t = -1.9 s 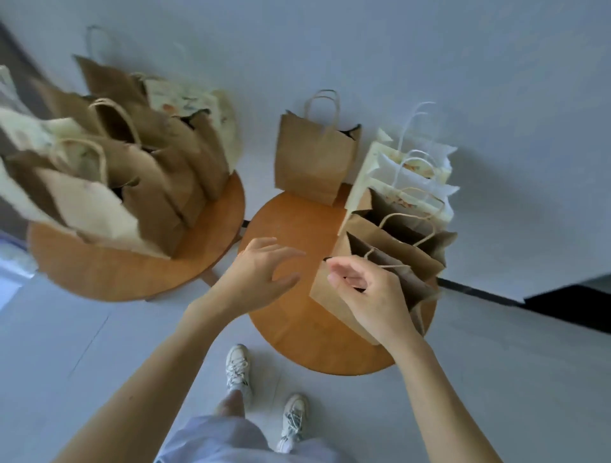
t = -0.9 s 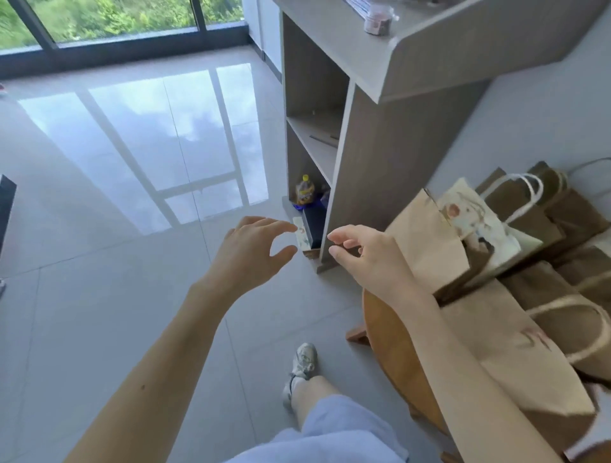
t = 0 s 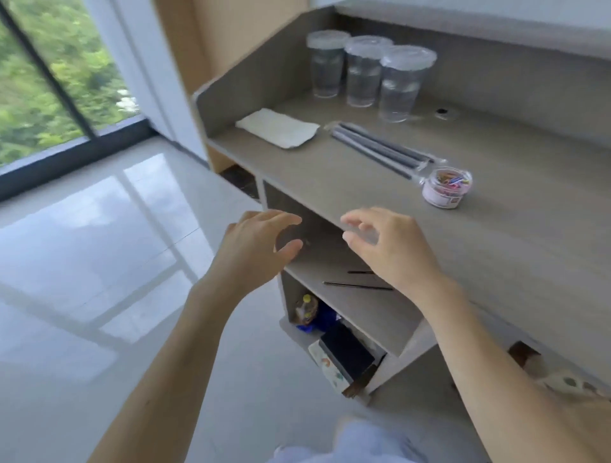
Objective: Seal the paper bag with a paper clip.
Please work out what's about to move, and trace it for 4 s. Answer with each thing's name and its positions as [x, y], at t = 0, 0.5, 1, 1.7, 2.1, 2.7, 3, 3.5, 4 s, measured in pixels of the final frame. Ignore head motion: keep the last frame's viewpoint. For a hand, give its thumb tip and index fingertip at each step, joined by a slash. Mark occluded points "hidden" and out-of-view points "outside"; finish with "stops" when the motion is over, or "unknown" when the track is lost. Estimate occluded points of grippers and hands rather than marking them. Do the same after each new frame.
linked green and red paper clips: hidden hidden hidden [449, 173] [471, 174] outside outside hidden hidden
left hand: [299, 238]/[301, 216] [394, 172]/[399, 161] [418, 170]/[428, 162] [411, 158]/[426, 162] [401, 167]/[420, 173] outside/[597, 455] outside unknown
right hand: [345, 233]/[338, 220] [451, 171]/[446, 164] [436, 177]/[442, 176] [451, 171]/[451, 171] [475, 177]/[471, 164] outside outside unknown

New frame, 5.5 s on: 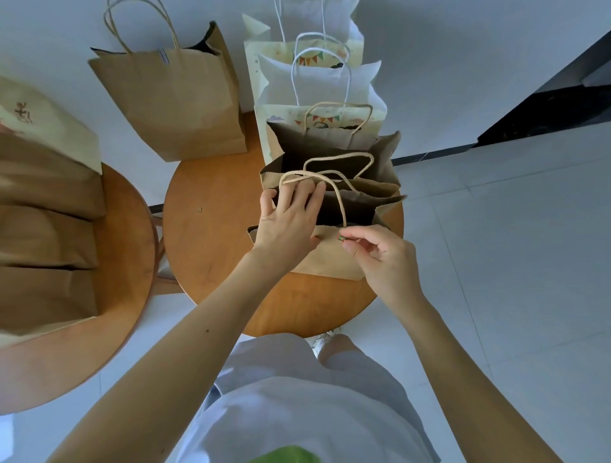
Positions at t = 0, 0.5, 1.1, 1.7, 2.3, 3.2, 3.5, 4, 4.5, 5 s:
linked green and red paper clips: [343, 239] [339, 244] [322, 238] [339, 255] [326, 231] [319, 220] [320, 222] [322, 217] [331, 213] [345, 210]
brown paper bag: [327, 239] [326, 248] [321, 250] [322, 267] stops
left hand: [314, 240]/[311, 188] [313, 240]/[317, 227] [314, 236]/[319, 225] [326, 262]/[337, 249] [311, 221]/[324, 216] [292, 202]/[300, 205] [300, 210]/[309, 210] [302, 209]/[312, 203] [317, 205]/[329, 196] [324, 202]/[331, 192]
right hand: [346, 239]/[342, 227] [343, 245]/[338, 233] [330, 243]/[326, 228] [345, 258]/[347, 243] [333, 231]/[336, 213] [341, 220]/[339, 219] [341, 227]/[334, 216] [341, 219]/[331, 214] [331, 220]/[331, 212] [344, 216]/[340, 213]

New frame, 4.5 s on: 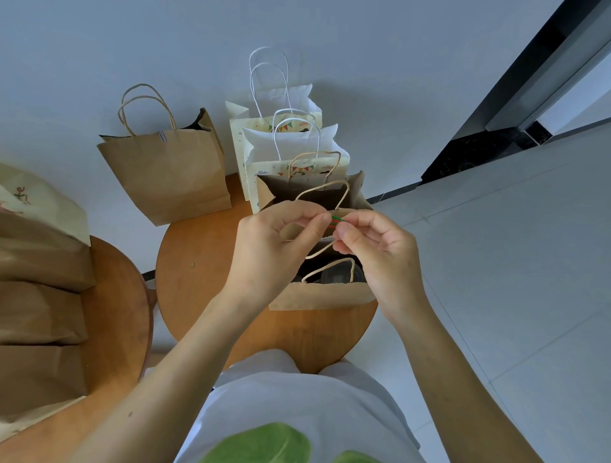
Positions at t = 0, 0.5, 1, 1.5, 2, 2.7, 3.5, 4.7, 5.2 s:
linked green and red paper clips: [336, 219] [344, 216] [344, 214] [348, 218] [340, 215] [344, 218] [361, 214] [343, 221] [356, 231]
left hand: [327, 211]/[332, 207] [330, 211]/[332, 205] [328, 211]/[339, 213] [336, 221]/[345, 227] [329, 214]/[341, 228] [331, 220]/[348, 208] [353, 210]/[361, 211] [322, 216]/[330, 214] [342, 244]/[347, 250]
right hand: [336, 226]/[336, 218] [344, 223]/[341, 220] [353, 218]/[350, 218] [361, 219]/[362, 215] [356, 232]/[353, 225] [357, 222]/[356, 218] [365, 219]/[365, 214] [364, 227]/[362, 220] [378, 221]/[381, 219]

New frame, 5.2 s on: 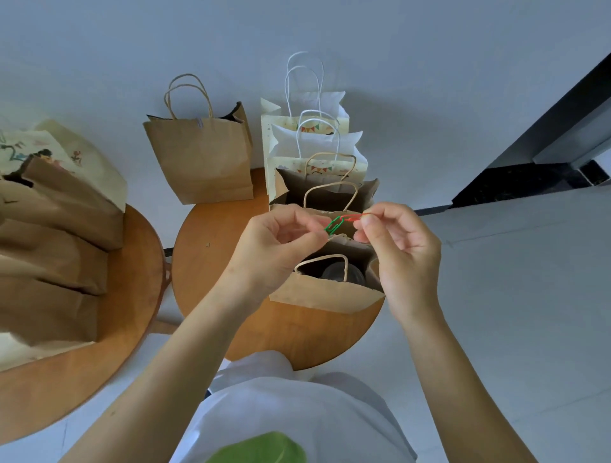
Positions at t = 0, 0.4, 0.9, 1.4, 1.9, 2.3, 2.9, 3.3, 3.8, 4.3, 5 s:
linked green and red paper clips: [341, 222] [290, 284] outside hidden hidden hidden hidden hidden hidden hidden hidden
left hand: [328, 234]/[329, 238] [297, 285]/[313, 274] outside unknown
right hand: [363, 216]/[364, 214] [307, 277]/[300, 275] outside unknown

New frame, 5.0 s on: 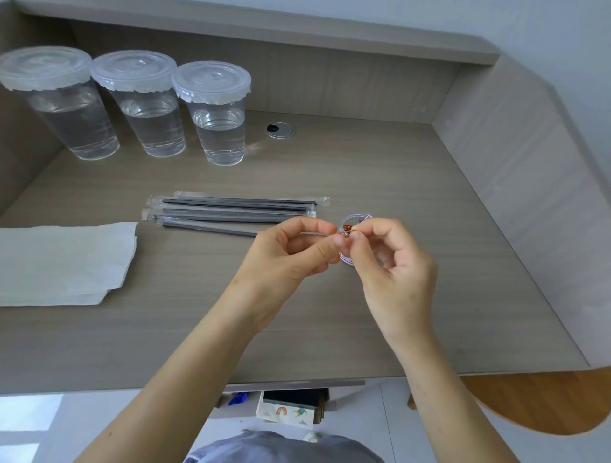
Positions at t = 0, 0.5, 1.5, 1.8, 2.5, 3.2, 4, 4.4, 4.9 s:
linked green and red paper clips: [346, 232] [362, 236] [361, 244] [356, 234] [349, 238] [347, 230] [346, 235] [350, 234] [355, 229]
left hand: [359, 243]/[340, 232] [343, 237]/[354, 235] [356, 243]/[370, 245] [372, 251]/[357, 228] [343, 247]/[354, 240] [344, 233]/[349, 232] [351, 246]/[362, 227] [348, 239]/[363, 231] [342, 234]/[357, 233]
right hand: [353, 230]/[347, 230] [390, 228]/[386, 225] [373, 234]/[372, 235] [368, 232]/[366, 235] [362, 232]/[361, 237] [364, 230]/[360, 238] [347, 241]/[343, 239] [351, 235]/[345, 236] [371, 225]/[368, 224]

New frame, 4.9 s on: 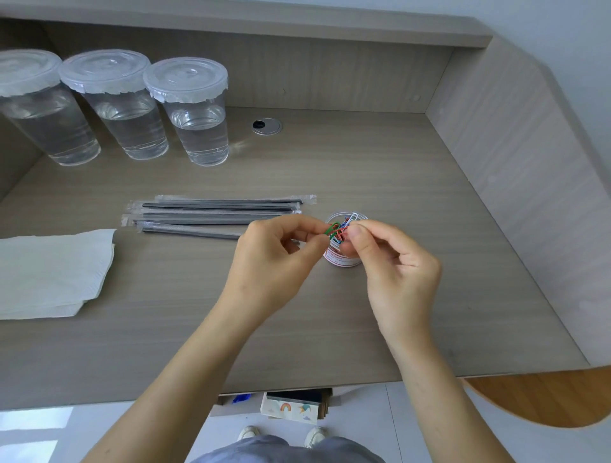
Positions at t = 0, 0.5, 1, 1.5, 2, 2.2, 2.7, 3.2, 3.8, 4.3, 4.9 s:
white paper clip: [351, 219] [351, 219] [350, 223] [349, 215] [367, 219] [399, 247] outside outside outside outside outside
left hand: [323, 235]/[336, 234] [328, 228]/[337, 228] [323, 216]/[334, 214] [328, 214]/[338, 217] [325, 225]/[335, 227] [349, 242]/[358, 247] outside outside outside outside outside
right hand: [351, 225]/[347, 224] [349, 222]/[347, 221] [356, 217]/[351, 217] [349, 211]/[348, 204] [375, 216]/[373, 219] [407, 242]/[402, 249] outside outside outside outside outside

